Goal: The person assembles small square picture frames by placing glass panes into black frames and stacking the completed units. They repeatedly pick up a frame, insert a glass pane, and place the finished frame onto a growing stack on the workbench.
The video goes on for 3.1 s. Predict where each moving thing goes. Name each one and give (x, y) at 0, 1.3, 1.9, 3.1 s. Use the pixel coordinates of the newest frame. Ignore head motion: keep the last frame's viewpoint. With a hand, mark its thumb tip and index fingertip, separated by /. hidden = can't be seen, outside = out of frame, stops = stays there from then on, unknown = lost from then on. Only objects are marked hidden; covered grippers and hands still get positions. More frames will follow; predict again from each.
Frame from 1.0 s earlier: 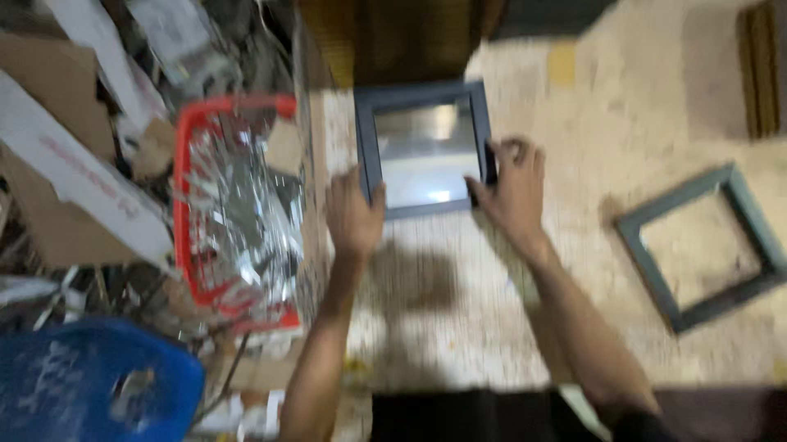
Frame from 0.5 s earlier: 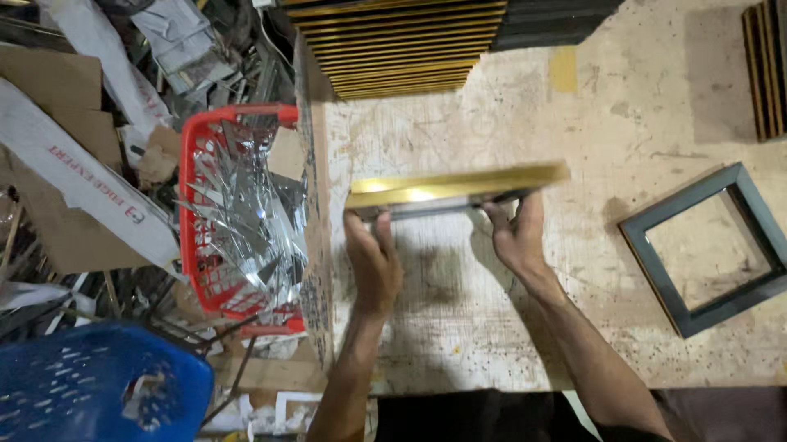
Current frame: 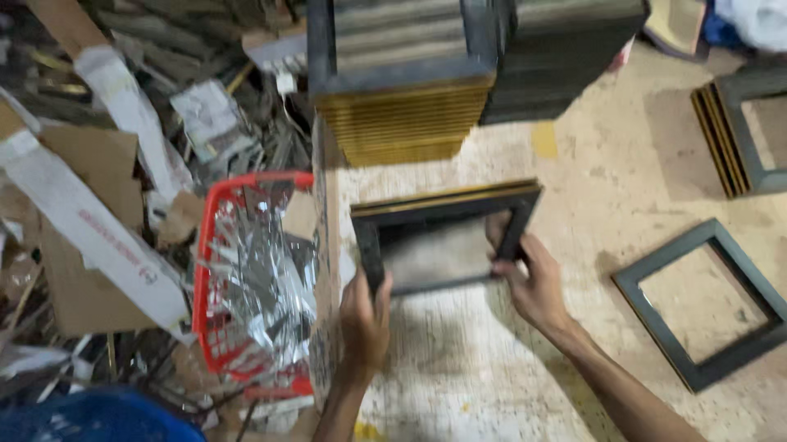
black square frame with glass pane: (443, 239) (626, 318) (626, 318) (483, 318)
empty dark square frame: (702, 304) (702, 304) (712, 278) (481, 285)
left hand: (387, 279)/(374, 262) (316, 271)/(309, 262) (517, 387)/(508, 350) (424, 355)/(402, 329)
right hand: (495, 258)/(497, 231) outside/(766, 247) (737, 300)/(760, 288) (554, 308)/(550, 299)

